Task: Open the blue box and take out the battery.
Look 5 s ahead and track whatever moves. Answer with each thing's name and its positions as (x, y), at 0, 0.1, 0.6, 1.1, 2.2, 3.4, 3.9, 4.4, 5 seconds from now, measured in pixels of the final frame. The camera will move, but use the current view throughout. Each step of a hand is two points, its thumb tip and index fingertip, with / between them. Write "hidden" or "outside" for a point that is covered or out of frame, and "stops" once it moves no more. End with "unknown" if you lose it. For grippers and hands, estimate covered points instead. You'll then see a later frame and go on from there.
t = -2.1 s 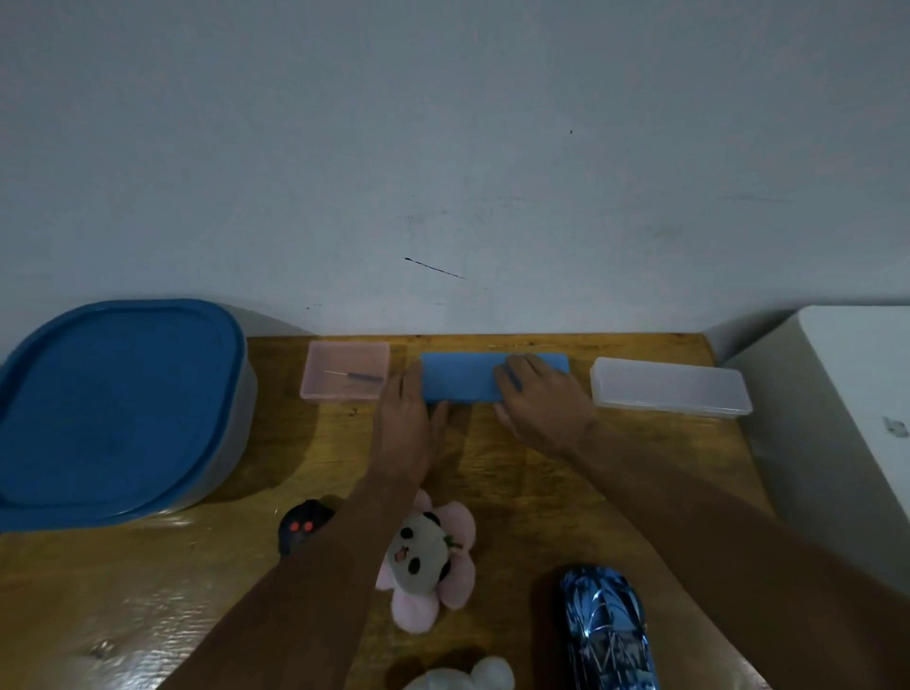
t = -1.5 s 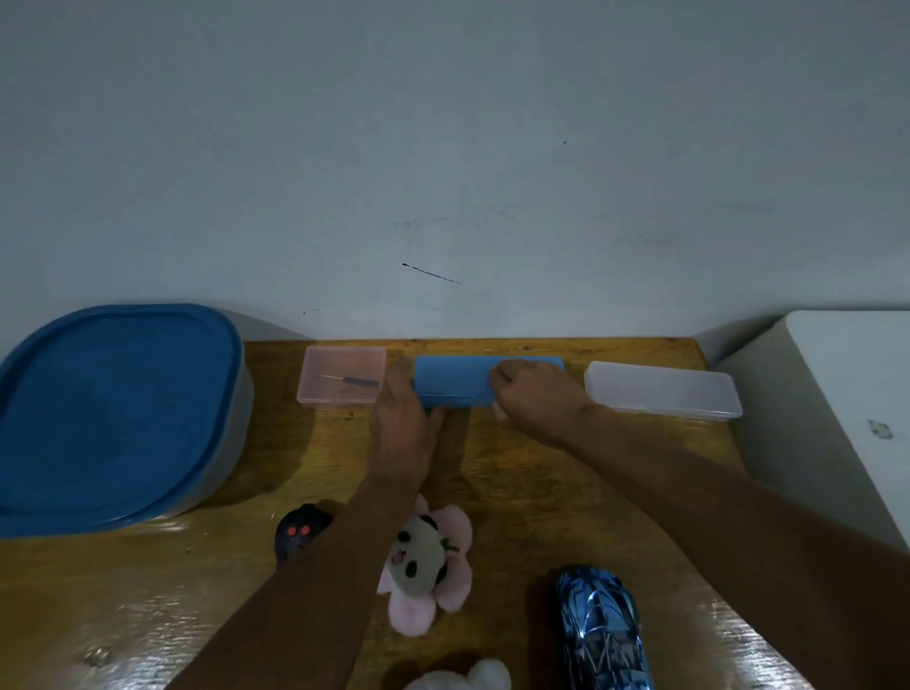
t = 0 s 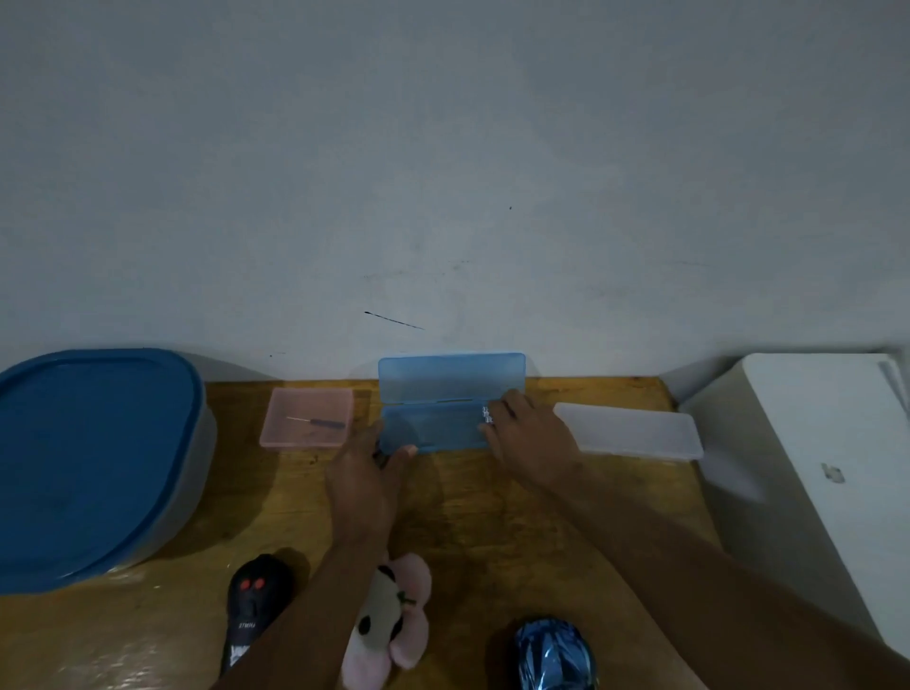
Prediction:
bunch of three blue and white batteries: (488, 414) (487, 414) hidden hidden hidden (466, 480) stops
left hand: (412, 442)/(396, 418) (414, 443)/(397, 417) (414, 440)/(396, 414) (414, 436)/(397, 414) (411, 439)/(397, 411) (402, 436)/(397, 413) (406, 426)/(396, 409) (402, 420)/(386, 402) (328, 454)/(324, 438)
right hand: (490, 431)/(501, 420) (485, 431)/(503, 426) (468, 430)/(491, 427) (464, 425)/(494, 432) (428, 494)/(438, 476) (514, 380)/(531, 358) (526, 437)/(521, 411) (542, 464)/(527, 430) (468, 429)/(455, 406)

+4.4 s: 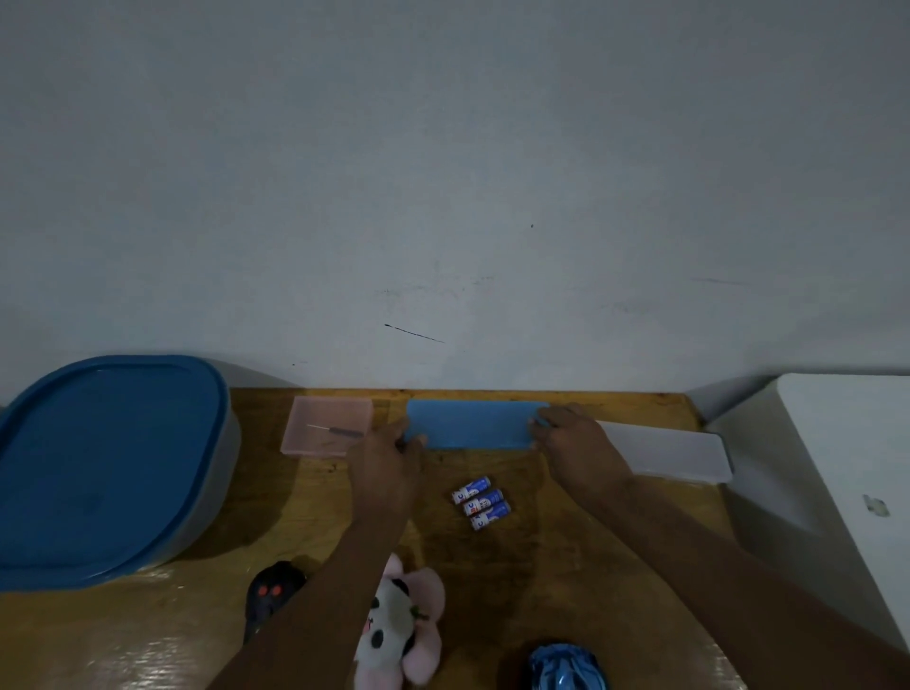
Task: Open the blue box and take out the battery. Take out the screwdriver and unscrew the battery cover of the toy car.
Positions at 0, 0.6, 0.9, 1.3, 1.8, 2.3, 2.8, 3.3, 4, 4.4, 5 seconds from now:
small black screwdriver: (338, 431) (338, 431) (338, 431) (338, 431) (338, 431) (338, 431) (338, 431) (338, 431) (335, 440) (335, 434) (466, 536)
left hand: (418, 432)/(402, 413) (344, 466)/(340, 449) (290, 485)/(292, 478) (293, 457)/(300, 439) (290, 454)/(304, 448) (287, 453)/(303, 441) (285, 449)/(296, 461) (291, 457)/(297, 450) (289, 456)/(297, 452) (284, 467)/(288, 462) (421, 531)/(411, 495)
right hand: (559, 481)/(544, 446) (484, 445)/(472, 420) (370, 453)/(361, 433) (321, 458)/(334, 446) (348, 465)/(349, 448) (342, 464)/(339, 438) (325, 450)/(339, 436) (354, 390)/(365, 362) (332, 441)/(329, 435) (329, 435)/(331, 420) (515, 514)/(503, 498)

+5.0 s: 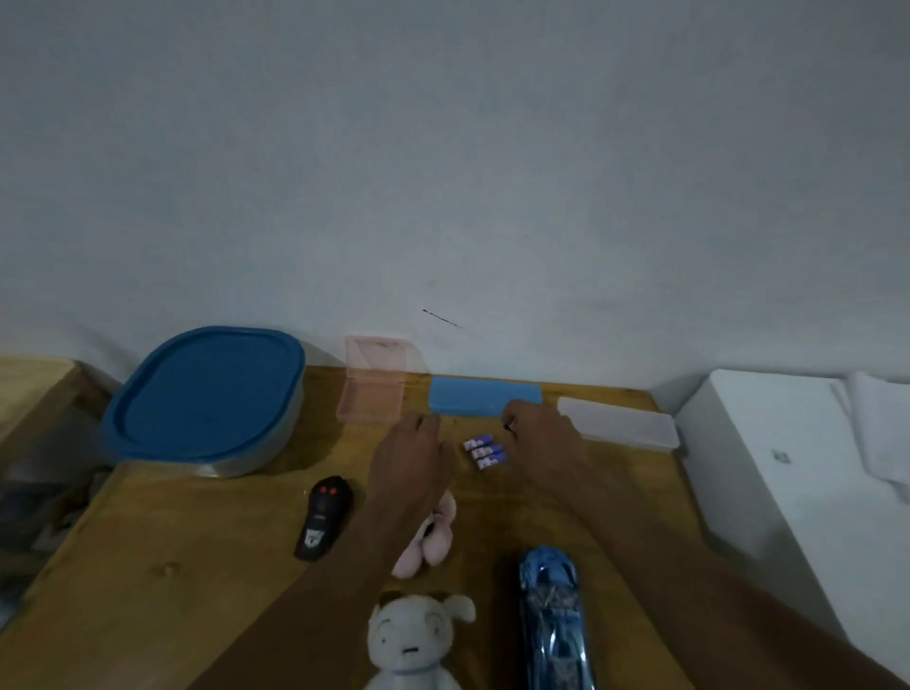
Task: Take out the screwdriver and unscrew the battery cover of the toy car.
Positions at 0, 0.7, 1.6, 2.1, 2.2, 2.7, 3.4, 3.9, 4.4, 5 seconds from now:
small black screwdriver: (476, 465) (658, 597) (696, 618) (677, 583) (673, 570) (624, 563) (610, 541) (661, 488) (655, 501) (648, 504)
shiny blue toy car: (555, 623) (522, 572) (520, 603) (512, 564) (511, 563) (499, 567) (524, 539) (538, 528) (543, 519) (544, 517)
black battery cover: hidden hidden hidden (569, 603) (563, 602) (522, 596) (547, 578) (579, 567) (592, 559) (591, 558)
left hand: (448, 431)/(440, 414) (614, 634)/(561, 553) (608, 632)/(539, 555) (563, 596)/(549, 557) (553, 588)/(542, 551) (515, 599)/(510, 524) (565, 658)/(538, 490) (606, 641)/(543, 473) (616, 632)/(555, 470) (615, 631)/(555, 470)
right hand: (513, 431)/(504, 424) (647, 595)/(648, 606) (693, 624)/(679, 614) (657, 578)/(653, 588) (657, 566)/(653, 580) (623, 561)/(616, 571) (621, 528)/(593, 518) (640, 476)/(628, 473) (638, 481)/(639, 476) (631, 485)/(629, 473)

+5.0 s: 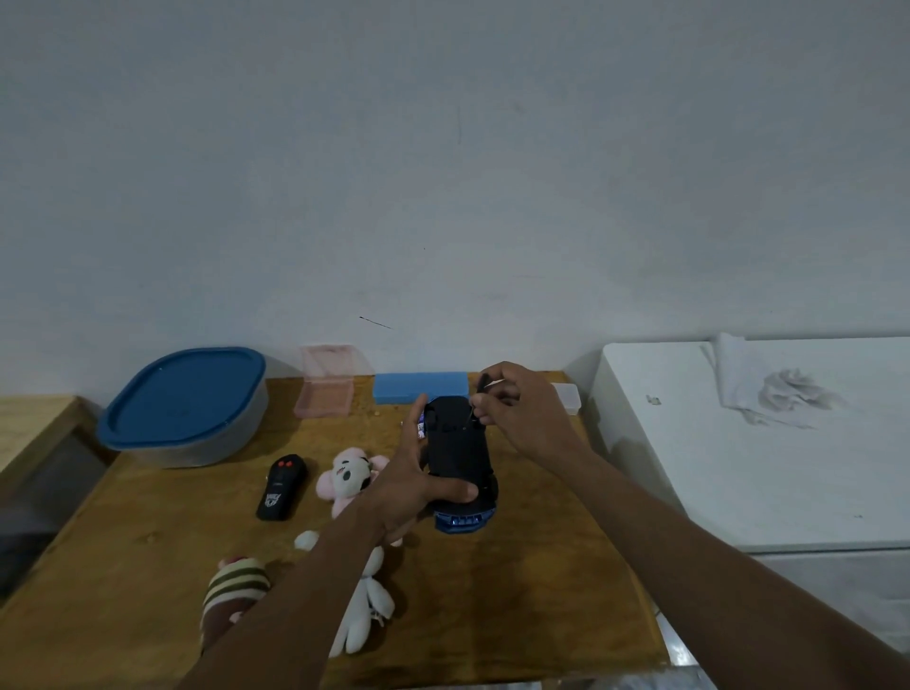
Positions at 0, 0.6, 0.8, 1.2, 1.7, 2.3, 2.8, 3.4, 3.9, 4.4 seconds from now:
small black screwdriver: (478, 398) (477, 399) (478, 401) (479, 402) (477, 400) (476, 403) (475, 405) (471, 406) (460, 404) (459, 406)
right hand: (476, 395)/(478, 389) (475, 398)/(475, 381) (474, 395)/(467, 376) (474, 387)/(471, 360) (475, 386)/(468, 367) (475, 390)/(472, 376) (475, 389)/(473, 371) (469, 390)/(462, 368) (457, 392)/(454, 369) (462, 388)/(455, 366)

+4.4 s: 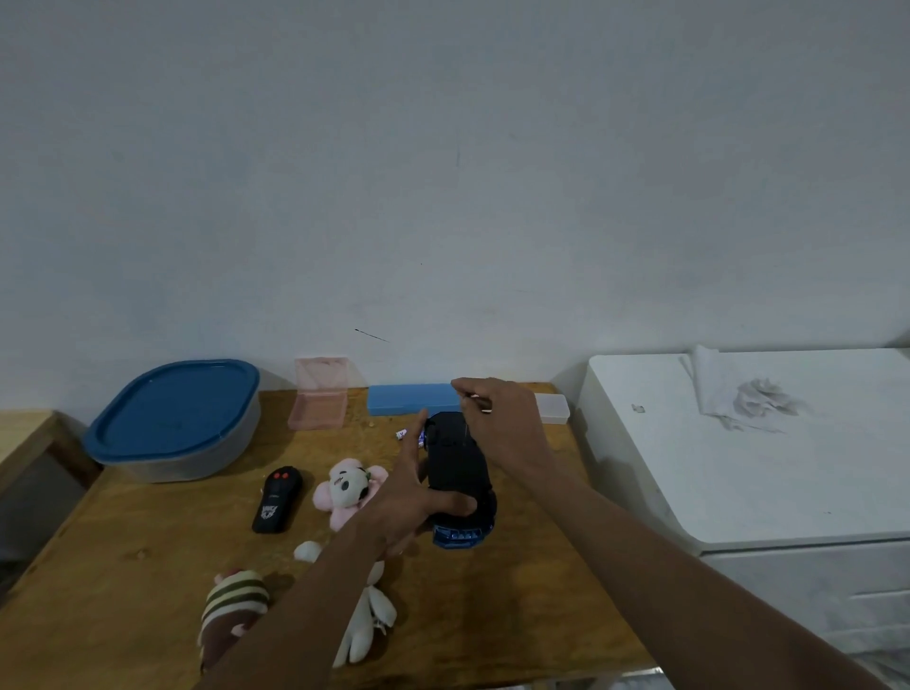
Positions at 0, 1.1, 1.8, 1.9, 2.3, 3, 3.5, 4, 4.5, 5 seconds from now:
small black screwdriver: (465, 411) (549, 461) (602, 572) (603, 578) (606, 583) (606, 594) stops
shiny blue toy car: (458, 479) (510, 533) (532, 570) (534, 574) (542, 582) (531, 566) (496, 485) (457, 474) (465, 493) (467, 492)
black battery cover: (456, 469) (511, 522) (532, 562) (533, 565) (540, 574) (531, 559) (497, 474) (455, 463) (463, 481) (467, 473)
left hand: (475, 513)/(437, 412) (524, 579)/(496, 464) (549, 614)/(505, 506) (545, 616)/(505, 509) (556, 624)/(509, 516) (540, 608)/(501, 502) (500, 517)/(475, 422) (456, 507)/(439, 411) (465, 525)/(451, 427) (467, 523)/(452, 427)
right hand: (466, 394)/(458, 373) (543, 456)/(554, 442) (589, 564)/(595, 557) (592, 571)/(597, 566) (595, 574)/(599, 569) (597, 541)/(608, 533) (507, 449)/(502, 438) (463, 444)/(446, 423) (471, 462)/(455, 440) (480, 466)/(460, 438)

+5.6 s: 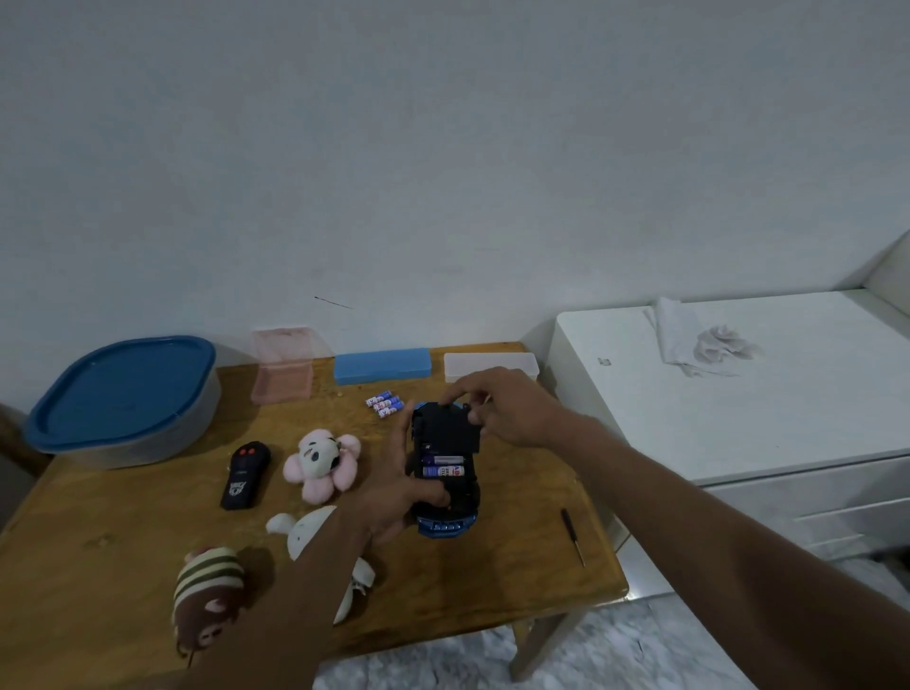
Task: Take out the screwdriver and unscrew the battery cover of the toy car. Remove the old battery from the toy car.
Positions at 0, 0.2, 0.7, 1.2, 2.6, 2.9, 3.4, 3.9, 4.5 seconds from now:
shiny blue toy car: (444, 471) (444, 481) (479, 517) (487, 519) (455, 468) (455, 456) (445, 458) (446, 456) (457, 466)
black battery cover: (452, 431) (500, 433) (543, 535) stops
dark battery with white lettering: hidden (441, 460) (477, 497) (483, 500) (453, 449) (451, 439) (443, 434) (445, 436) (510, 437)
left hand: (443, 505)/(426, 404) (444, 519)/(423, 418) (484, 557)/(456, 456) (499, 558)/(454, 463) (465, 502)/(430, 412) (473, 492)/(428, 399) (457, 493)/(422, 398) (457, 489)/(421, 395) (462, 503)/(435, 406)
right hand: (475, 408)/(444, 399) (520, 412)/(490, 407) (560, 511)/(528, 511) (564, 525)/(531, 518) (477, 432)/(470, 443) (480, 430)/(474, 441) (454, 432)/(463, 431) (458, 435)/(461, 423) (487, 412)/(475, 413)

